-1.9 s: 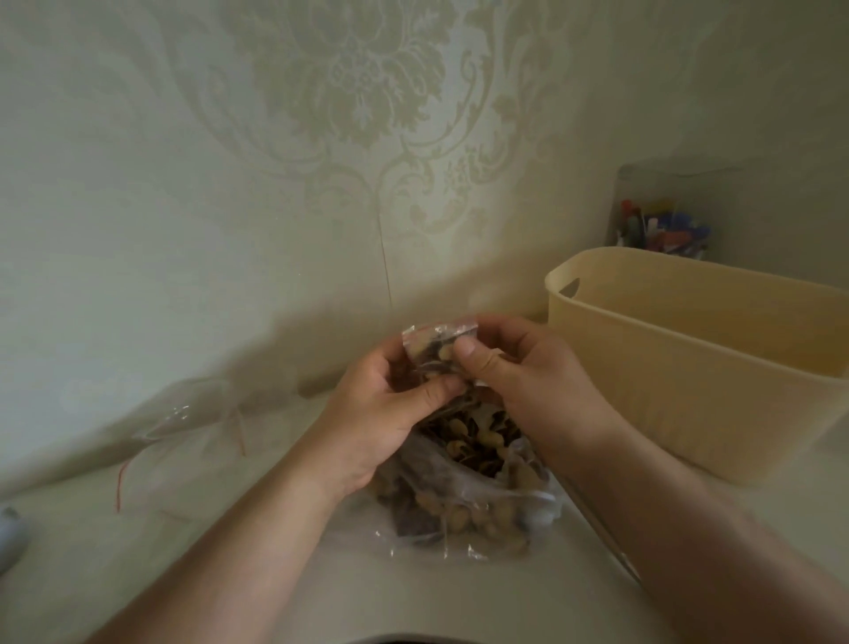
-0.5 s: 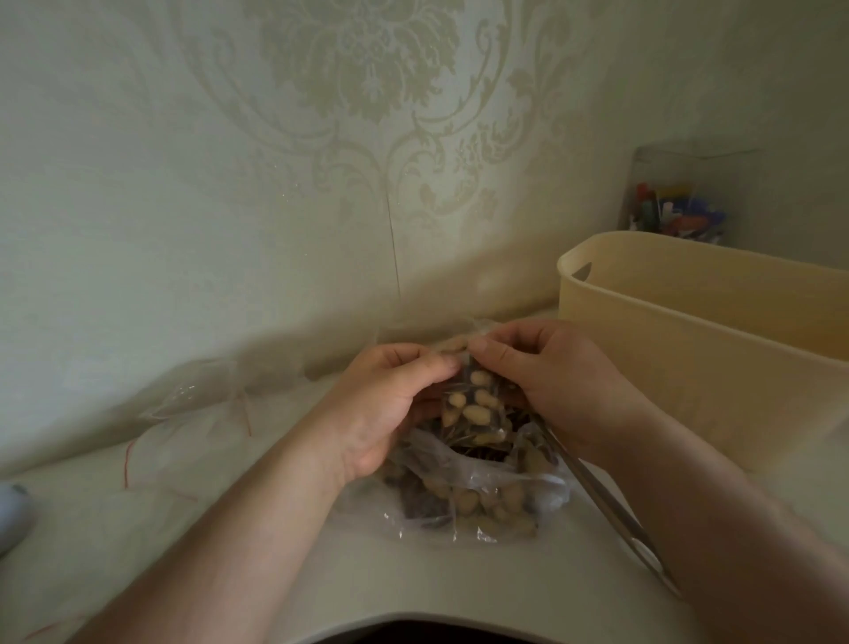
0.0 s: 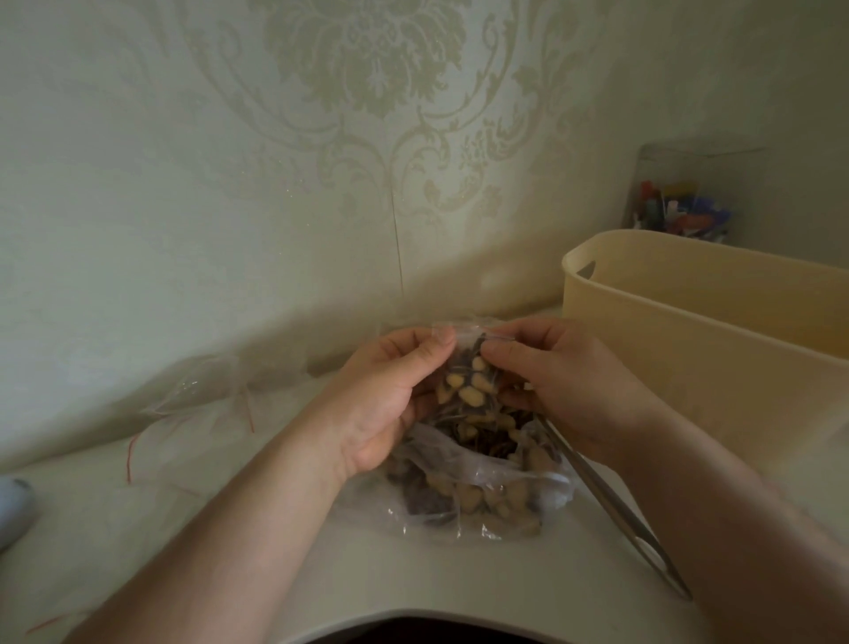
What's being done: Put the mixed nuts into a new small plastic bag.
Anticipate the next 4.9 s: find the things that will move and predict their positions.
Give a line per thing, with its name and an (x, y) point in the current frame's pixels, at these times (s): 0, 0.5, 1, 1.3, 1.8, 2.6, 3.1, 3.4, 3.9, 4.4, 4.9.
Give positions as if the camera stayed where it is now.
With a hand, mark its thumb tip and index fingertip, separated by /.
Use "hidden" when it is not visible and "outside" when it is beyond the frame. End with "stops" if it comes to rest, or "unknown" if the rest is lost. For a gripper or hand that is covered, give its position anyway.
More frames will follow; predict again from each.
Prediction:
left hand: (456, 345)/(461, 355) (496, 402)/(492, 344) (482, 391)/(473, 339) (447, 335)/(449, 333) (439, 327)/(452, 335) (438, 326)/(445, 327) (442, 332)/(449, 324) (446, 335)/(456, 332) (449, 335)/(460, 333) (453, 337)/(466, 336) (458, 338)/(475, 340)
right hand: (483, 345)/(473, 350) (484, 329)/(491, 338) (491, 325)/(481, 330) (493, 325)/(486, 330) (493, 337)/(489, 336) (488, 327)/(485, 335) (486, 331)/(484, 337) (484, 334)/(484, 339) (485, 333)/(484, 348) (480, 335)/(479, 337) (472, 340)/(475, 337)

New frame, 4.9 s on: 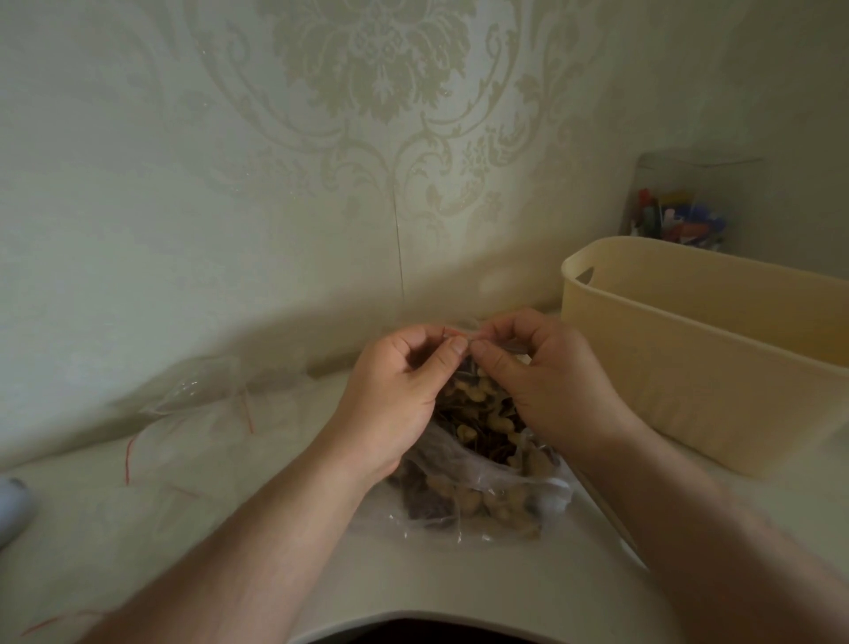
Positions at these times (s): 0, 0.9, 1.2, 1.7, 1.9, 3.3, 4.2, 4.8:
small zip bag filled with nuts: (468, 381) (464, 378) (459, 369) (471, 365) (471, 364) (462, 352) (478, 374) (470, 344)
left hand: (459, 341)/(475, 343) (450, 333)/(461, 344) (443, 322)/(453, 339) (452, 328)/(478, 342) (448, 330)/(467, 337) (457, 343)/(468, 326) (468, 341)/(470, 337) (466, 344)/(464, 325)
right hand: (473, 343)/(476, 340) (476, 344)/(484, 328) (485, 341)/(491, 316) (502, 326)/(512, 304) (500, 328)/(509, 306) (473, 341)/(466, 332) (491, 318)/(476, 332) (476, 339)/(461, 339)

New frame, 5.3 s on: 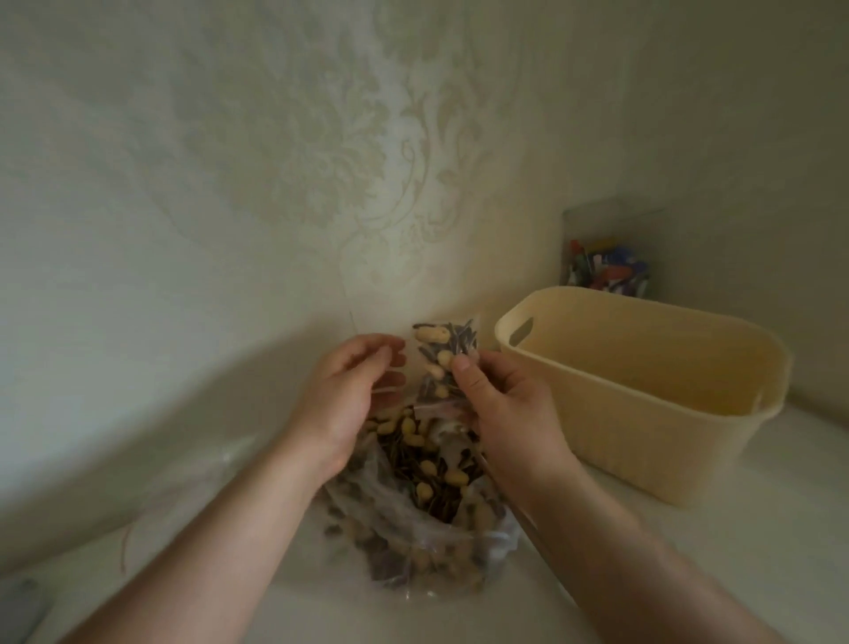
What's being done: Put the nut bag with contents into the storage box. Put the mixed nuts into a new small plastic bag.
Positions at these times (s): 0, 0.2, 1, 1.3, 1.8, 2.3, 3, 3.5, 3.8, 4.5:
small zip bag filled with nuts: (443, 364) (491, 290) (669, 408) (671, 421) (674, 440) (659, 447) hidden hidden hidden hidden
beige plastic storage box: (643, 385) (643, 385) (620, 399) (624, 397) (632, 394) (635, 396) (641, 391) (631, 377) (630, 385) (619, 395)
left hand: (384, 348)/(401, 348) (474, 351)/(485, 343) (596, 496)/(590, 491) unknown
right hand: (459, 357)/(437, 366) (511, 288)/(486, 292) (678, 409)/(675, 406) unknown

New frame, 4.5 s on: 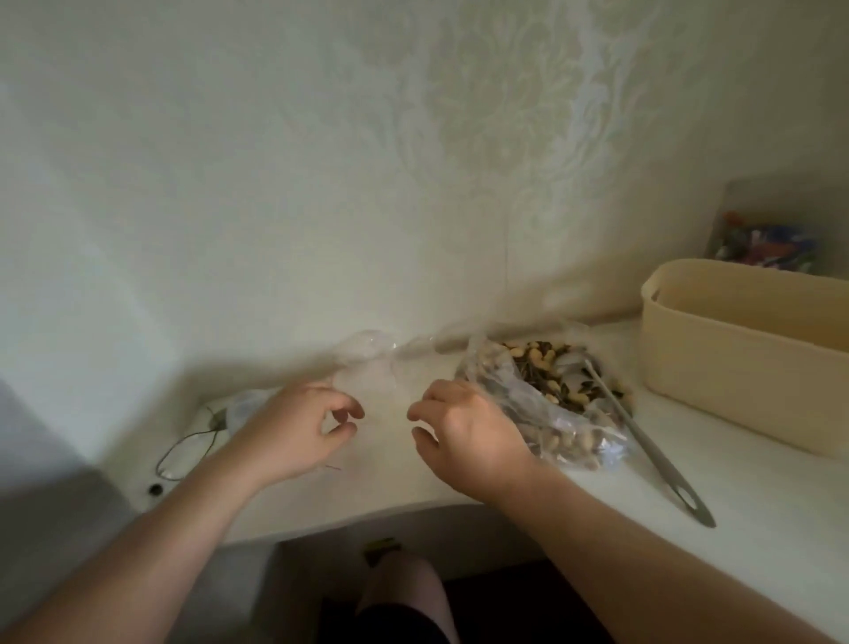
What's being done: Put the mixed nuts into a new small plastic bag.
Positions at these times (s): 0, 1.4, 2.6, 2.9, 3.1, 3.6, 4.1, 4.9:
small clear zip bag with red strip: hidden (534, 290) (568, 335) (556, 341) (557, 341) (544, 337) (524, 350) (524, 352)
long-handled metal spoon: (637, 434) (637, 434) (637, 434) (637, 434) (637, 434) (637, 438) (637, 426) (610, 363)
left hand: (354, 427)/(364, 419) (535, 291)/(537, 281) (581, 378)/(565, 320) (571, 363)/(565, 319) (579, 369)/(570, 318) (577, 357)/(557, 327) (549, 369)/(537, 336) (541, 371)/(534, 336)
right hand: (420, 427)/(414, 422) (540, 306)/(544, 288) (584, 334)/(587, 332) (575, 335)/(567, 329) (580, 330)/(571, 330) (642, 417)/(601, 412) (623, 401)/(597, 402) (583, 366)/(568, 354)

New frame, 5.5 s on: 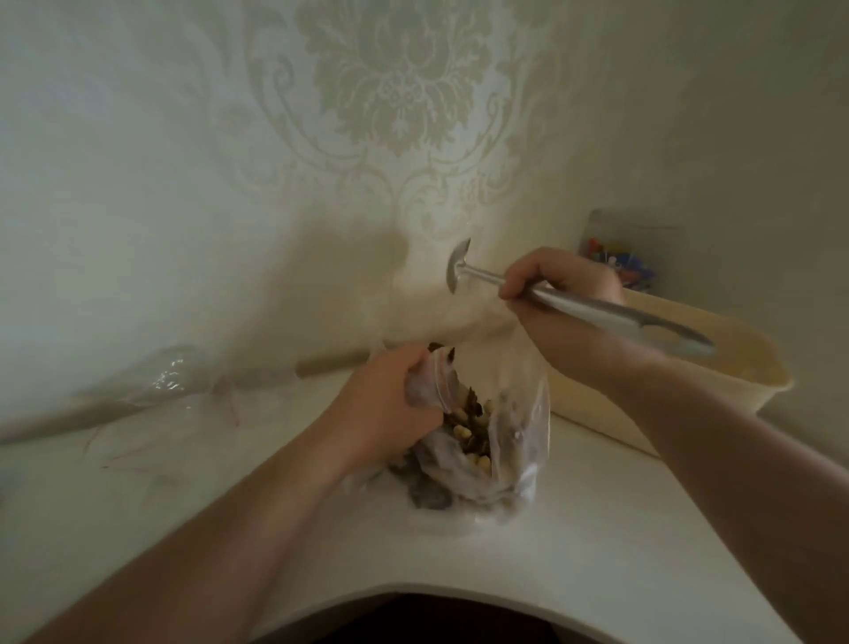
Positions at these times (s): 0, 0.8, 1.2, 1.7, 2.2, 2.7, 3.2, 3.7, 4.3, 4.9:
small clear zip bag with red strip: (432, 382) (435, 393) (379, 330) (417, 339) (400, 337) (424, 268) (446, 376) (450, 431) (508, 488) (403, 405)
large plastic bag of mixed nuts: (478, 445) (485, 435) (485, 435) (480, 446) (453, 434) (453, 405) (454, 424) (445, 423) stops
long-handled metal spoon: (564, 301) (552, 299) (555, 320) (588, 329) (572, 336) (567, 341) (582, 329) (560, 338) (562, 318) (553, 327)
left hand: (435, 409)/(437, 379) (450, 414)/(461, 386) (396, 346)/(393, 347) (424, 374)/(432, 367) (391, 344)/(374, 355) (420, 276)/(414, 293) (437, 395)/(417, 412) (468, 460)/(465, 471) (501, 510)/(490, 532) (388, 421)/(390, 428)
right hand: (510, 297)/(506, 293) (523, 294)/(495, 324) (526, 316)/(500, 350) (534, 314)/(511, 364) (525, 331)/(515, 364) (521, 330)/(498, 325) (539, 325)/(522, 347) (527, 337)/(522, 359) (525, 314)/(510, 345) (518, 331)/(526, 375)

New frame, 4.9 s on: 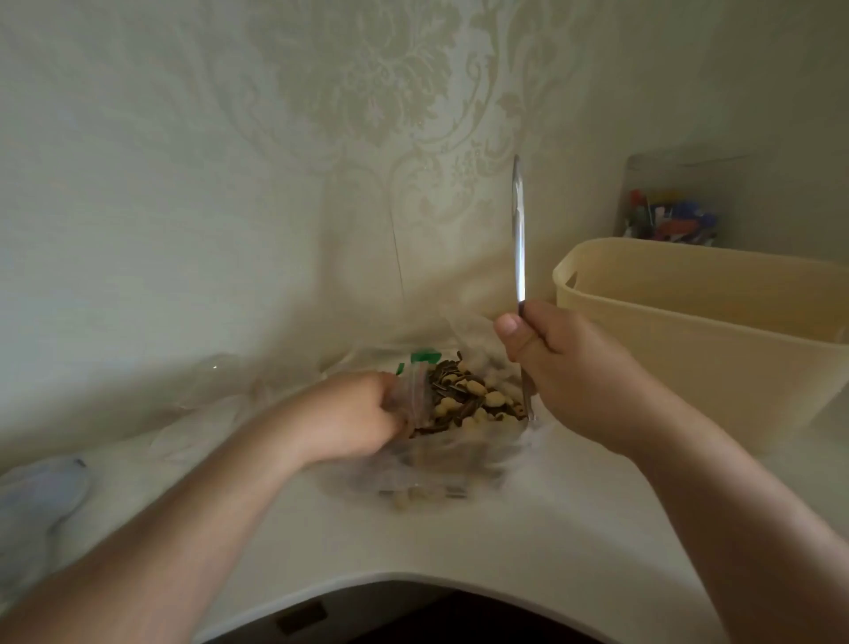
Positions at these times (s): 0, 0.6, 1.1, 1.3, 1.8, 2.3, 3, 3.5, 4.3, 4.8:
small clear zip bag with red strip: (411, 396) (436, 320) (402, 349) (394, 350) (411, 370) (407, 359) (411, 356) (407, 358) (428, 357) (420, 352)
long-handled metal spoon: (523, 303) (549, 277) (528, 302) (517, 328) (517, 333) (515, 339) (537, 313) (550, 299) (508, 242) (456, 248)
left hand: (396, 412)/(400, 418) (447, 354)/(435, 324) (437, 375)/(418, 335) (414, 359)/(406, 342) (426, 385)/(431, 373) (416, 351)/(442, 338) (421, 373)/(428, 361) (438, 376)/(418, 334) (460, 371)/(438, 355) (452, 364)/(428, 354)
right hand: (502, 310)/(520, 357) (524, 287)/(519, 330) (492, 314)/(483, 332) (494, 329)/(484, 358) (505, 333)/(494, 351) (492, 339)/(486, 371) (507, 325)/(495, 351) (530, 298)/(516, 328) (480, 254)/(475, 285) (432, 266)/(449, 290)

